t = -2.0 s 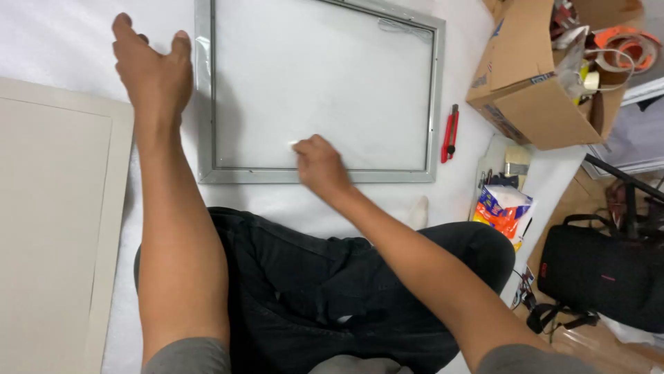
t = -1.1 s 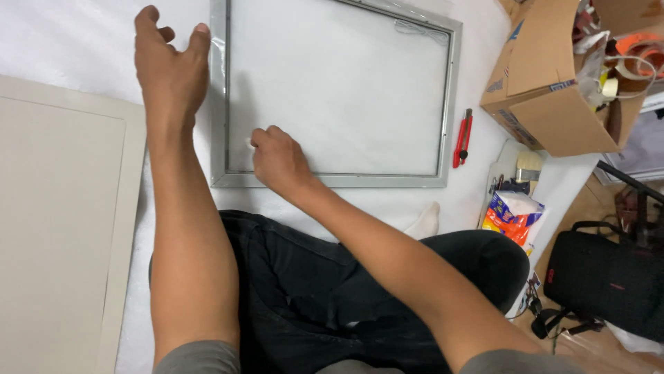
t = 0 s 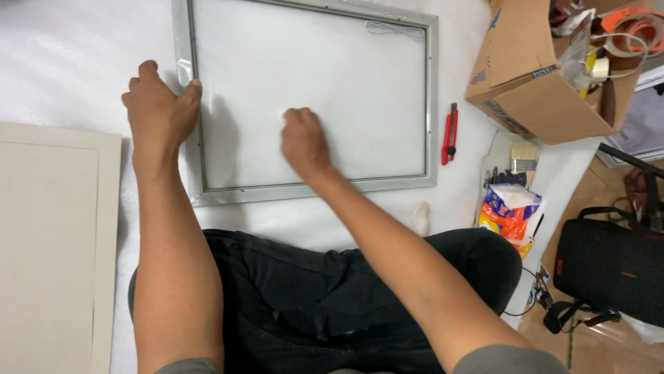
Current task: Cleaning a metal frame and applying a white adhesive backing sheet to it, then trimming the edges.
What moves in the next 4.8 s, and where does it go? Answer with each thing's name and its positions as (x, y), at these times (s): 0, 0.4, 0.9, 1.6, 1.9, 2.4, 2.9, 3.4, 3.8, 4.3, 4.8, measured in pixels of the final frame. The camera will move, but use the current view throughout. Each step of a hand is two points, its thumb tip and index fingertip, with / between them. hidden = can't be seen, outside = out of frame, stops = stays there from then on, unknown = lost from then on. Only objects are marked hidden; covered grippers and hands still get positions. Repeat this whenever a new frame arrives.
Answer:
crumpled white tissue: (283, 115) (402, 111) hidden hidden hidden (416, 74) (395, 57) (370, 38) (424, 48) (417, 97) (410, 152)
left hand: (194, 86)/(153, 69) (192, 93)/(159, 82) (179, 93)/(159, 78) (178, 97)/(158, 80) (180, 91)/(161, 76) (185, 94)/(166, 85) (178, 92)/(159, 82) (177, 94)/(159, 85) (187, 96)/(171, 92) (169, 93)/(152, 90) (176, 91)/(159, 83)
right hand: (295, 126)/(287, 118) (406, 114)/(406, 112) (217, 111)/(214, 104) (330, 74)/(327, 73) (244, 72)/(238, 64) (417, 79)/(417, 79) (210, 30)/(199, 19) (361, 52)/(357, 45) (423, 55)/(423, 55) (221, 58)/(217, 61) (410, 160)/(410, 159)

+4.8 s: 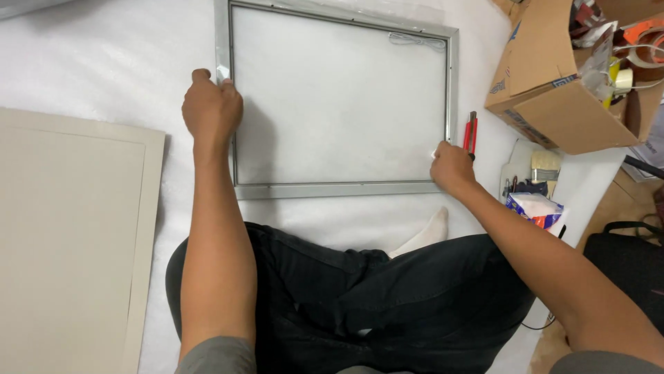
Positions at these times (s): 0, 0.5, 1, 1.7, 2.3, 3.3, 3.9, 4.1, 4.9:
crumpled white tissue: (435, 154) (431, 158) (426, 162) hidden hidden hidden (377, 46) (428, 52) (401, 139)
left hand: (221, 86)/(206, 79) (215, 87)/(196, 80) (224, 88)/(205, 83) (225, 77)/(203, 75) (224, 78)/(208, 72) (228, 83)/(207, 76) (207, 85)/(190, 84) (213, 83)/(195, 81) (332, 123)/(334, 103)
right hand: (435, 161)/(434, 161) (255, 176)/(246, 172) (433, 170)/(432, 166) (259, 140)/(256, 139) (356, 95)/(353, 94) (336, 61)/(330, 55) (377, 58)/(374, 53) (432, 61)/(432, 56) (409, 130)/(404, 120)

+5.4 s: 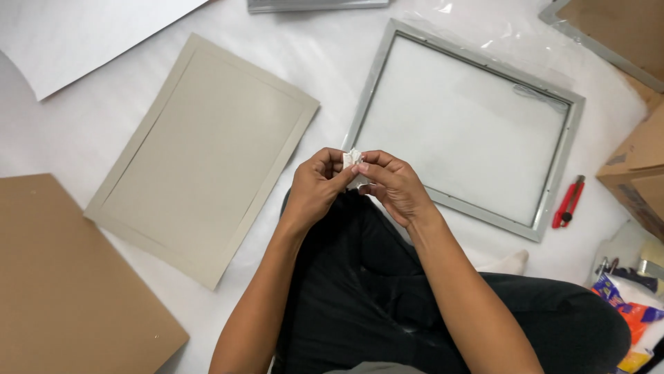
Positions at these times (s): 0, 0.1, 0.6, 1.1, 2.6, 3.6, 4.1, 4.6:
crumpled white tissue: (354, 164) (339, 173) (287, 173) (261, 168) (246, 183) (228, 159) (219, 147) (219, 147)
white backing sheet: (83, 31) (83, 31) (83, 31) (83, 31) (48, 1) (267, 128) (298, 206) (288, 217)
left hand: (358, 168)/(352, 164) (335, 173)/(330, 170) (266, 171)/(268, 171) (238, 159)/(238, 159) (123, 9)/(122, 17) (209, 211)/(207, 203) (263, 283)/(263, 292) (159, 229)/(162, 251)
right hand: (360, 165)/(357, 160) (343, 165)/(341, 162) (267, 166)/(273, 166) (243, 153)/(244, 159) (243, 157)/(245, 159) (417, 108)/(348, 147) (386, 170)/(384, 154) (364, 167)/(363, 134)

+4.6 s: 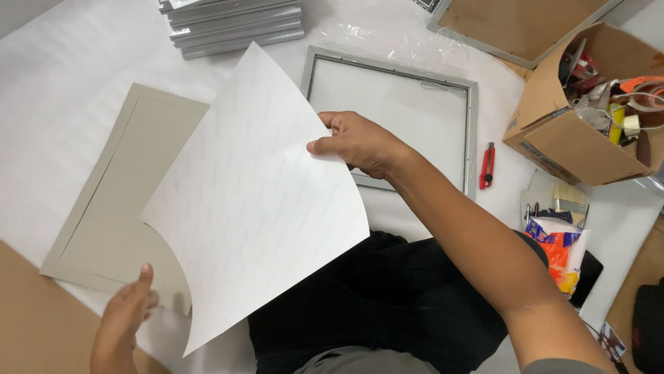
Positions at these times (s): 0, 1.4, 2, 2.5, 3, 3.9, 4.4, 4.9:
white backing sheet: (259, 203) (277, 181) (283, 184) (376, 105) (419, 71) (410, 96) stops
left hand: (144, 265)/(150, 290) (164, 282)/(158, 304) (173, 279)/(178, 281) (244, 148)/(239, 152) (326, 89)/(317, 91) (315, 122)/(308, 117) (321, 131)/(309, 105) (328, 147)/(330, 135)
right hand: (314, 151)/(309, 129) (329, 150)/(325, 129) (348, 142)/(344, 130) (478, 123)/(479, 113) (490, 114)/(490, 105) (466, 142)/(488, 121) (458, 157)/(483, 126) (447, 164)/(442, 152)

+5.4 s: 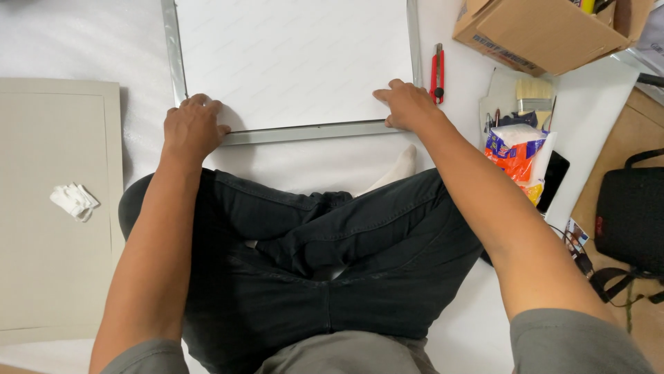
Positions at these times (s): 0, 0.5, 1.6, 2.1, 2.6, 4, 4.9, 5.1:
white backing sheet: (296, 47) (293, 47) (292, 32) (296, 41) (294, 41) (281, 38) stops
left hand: (223, 128)/(217, 110) (216, 126)/(213, 114) (213, 43)/outside (216, 52)/outside (211, 54)/outside (370, 43)/outside (385, 114)/(376, 52) (385, 112)/(371, 50)
right hand: (389, 122)/(377, 96) (398, 115)/(388, 84) (365, 19)/outside (366, 26)/outside (363, 27)/outside (375, 51)/(393, 12) (401, 95)/(416, 66) (396, 93)/(412, 64)

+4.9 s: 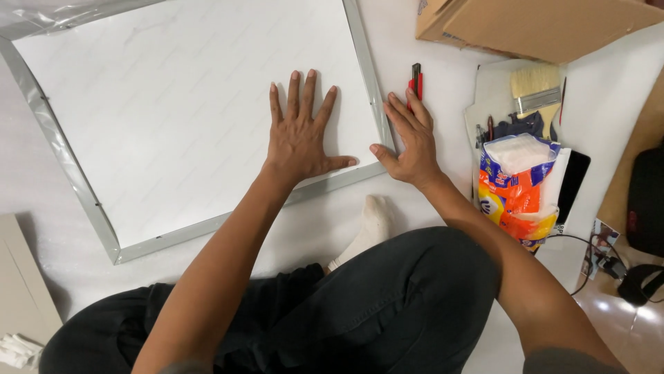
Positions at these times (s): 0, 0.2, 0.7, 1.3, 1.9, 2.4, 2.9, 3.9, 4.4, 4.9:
white backing sheet: (202, 109) (196, 110) (195, 91) (171, 105) (181, 97) (186, 108) (188, 122) (202, 125) stops
left hand: (357, 165)/(331, 87) (356, 166)/(322, 90) (105, 211)/(34, 196) (100, 203)/(59, 194) (97, 204)/(69, 199) (98, 204)/(70, 200) (96, 212)/(72, 210) (108, 212)/(82, 217) (105, 213)/(80, 221) (104, 213)/(78, 224)
right hand: (372, 145)/(385, 102) (365, 144)/(379, 99) (321, 153)/(316, 107) (144, 241)/(138, 215) (39, 81)/(18, 38) (101, 53)/(93, 19) (215, 28)/outside (311, 28)/outside (331, 24)/(329, 0) (325, 23)/outside

